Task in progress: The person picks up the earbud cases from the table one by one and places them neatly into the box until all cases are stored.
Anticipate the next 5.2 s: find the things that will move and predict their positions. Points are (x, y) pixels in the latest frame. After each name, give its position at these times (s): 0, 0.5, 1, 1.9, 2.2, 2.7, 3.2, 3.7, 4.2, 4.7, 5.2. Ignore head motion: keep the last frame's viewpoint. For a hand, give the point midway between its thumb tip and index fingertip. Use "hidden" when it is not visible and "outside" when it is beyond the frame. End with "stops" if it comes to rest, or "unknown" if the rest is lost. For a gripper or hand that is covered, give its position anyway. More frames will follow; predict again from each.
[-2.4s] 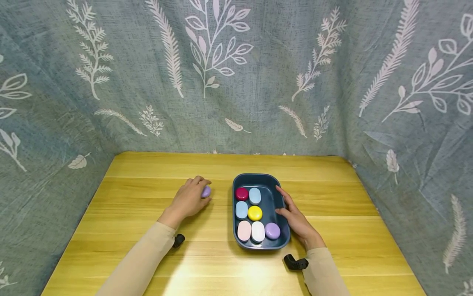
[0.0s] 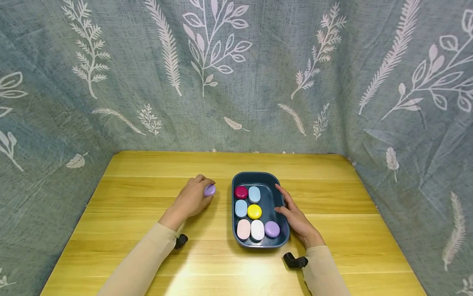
round lavender earbud case: (210, 190) (216, 192) (220, 193) (236, 198) (241, 200) (248, 204) (253, 206) (260, 209) (267, 213) stops
left hand: (220, 188) (226, 190) (231, 191) (246, 196) (250, 198) (256, 202) (261, 204) (268, 207) (275, 210) stops

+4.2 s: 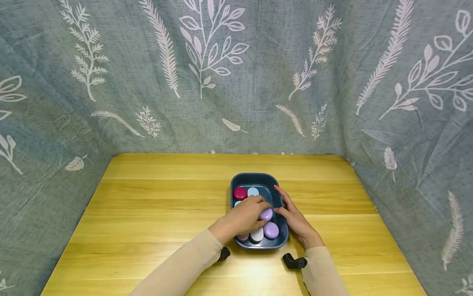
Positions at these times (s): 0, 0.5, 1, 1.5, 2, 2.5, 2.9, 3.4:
left hand: (273, 211) (274, 212) (275, 212) (275, 211) (275, 212) (275, 210) (271, 206) (260, 203)

